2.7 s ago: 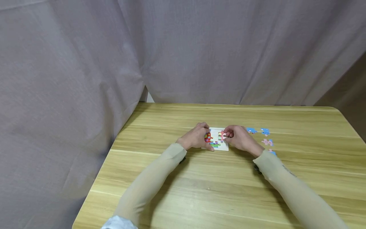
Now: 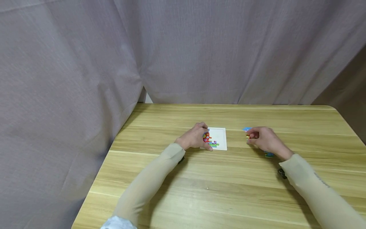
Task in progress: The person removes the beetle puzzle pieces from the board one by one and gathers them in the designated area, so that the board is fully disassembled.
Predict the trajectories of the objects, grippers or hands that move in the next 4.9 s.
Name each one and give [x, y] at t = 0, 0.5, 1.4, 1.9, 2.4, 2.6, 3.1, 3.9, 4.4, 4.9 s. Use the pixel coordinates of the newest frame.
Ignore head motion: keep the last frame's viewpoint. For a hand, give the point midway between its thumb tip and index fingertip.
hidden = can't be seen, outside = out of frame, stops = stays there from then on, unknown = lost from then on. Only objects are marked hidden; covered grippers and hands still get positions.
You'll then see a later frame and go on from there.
green and purple puzzle piece: [214, 144] [214, 144] [213, 145] [212, 144] [213, 144] [214, 143] [213, 143] [216, 143] [227, 144] [242, 145]
right hand: [251, 138] [237, 140] [221, 145] [221, 145] [221, 144] [220, 144] [221, 144] [224, 144] [234, 145] [248, 147]

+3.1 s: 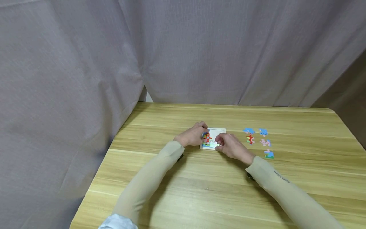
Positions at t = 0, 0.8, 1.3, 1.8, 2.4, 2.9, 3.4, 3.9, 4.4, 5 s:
green and purple puzzle piece: [213, 144] [216, 143] [228, 144] [242, 146] [254, 150] stops
right hand: [221, 145] [224, 145] [234, 146] [248, 148] [260, 151] [260, 151] [259, 150] [247, 143] [225, 138] [216, 135]

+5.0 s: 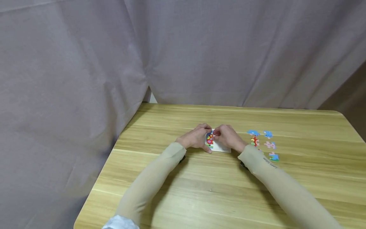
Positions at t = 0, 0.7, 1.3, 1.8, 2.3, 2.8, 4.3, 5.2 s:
blue and red corner puzzle piece: [210, 134] [210, 133] [211, 133] [218, 132] [230, 130] [237, 131] hidden [238, 132]
right hand: [219, 137] [220, 134] [220, 132] [226, 130] [237, 129] [244, 130] [234, 133] [221, 140]

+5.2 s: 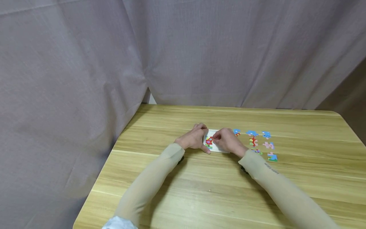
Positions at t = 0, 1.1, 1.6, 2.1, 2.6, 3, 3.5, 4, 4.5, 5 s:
red multicolored edge puzzle piece: [210, 139] [209, 139] [209, 140] [209, 139] [211, 138] [216, 137] [226, 138] [236, 140] stops
right hand: [220, 140] [220, 140] [221, 139] [220, 139] [221, 138] [226, 138] [235, 139] [245, 142] [248, 142] [248, 142]

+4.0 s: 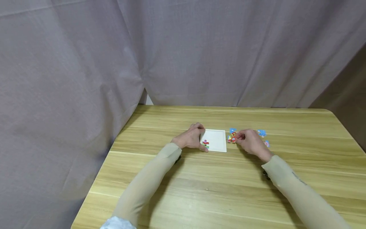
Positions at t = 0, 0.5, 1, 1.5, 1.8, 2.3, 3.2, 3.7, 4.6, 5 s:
pink and green corner puzzle piece: [205, 144] [205, 144] [205, 144] [205, 144] [205, 144] [206, 144] [207, 143] [209, 142] [228, 144] [234, 147]
right hand: [241, 140] [244, 141] [244, 141] [236, 140] [223, 142] [214, 145] [214, 145] [217, 144] [235, 146] [242, 149]

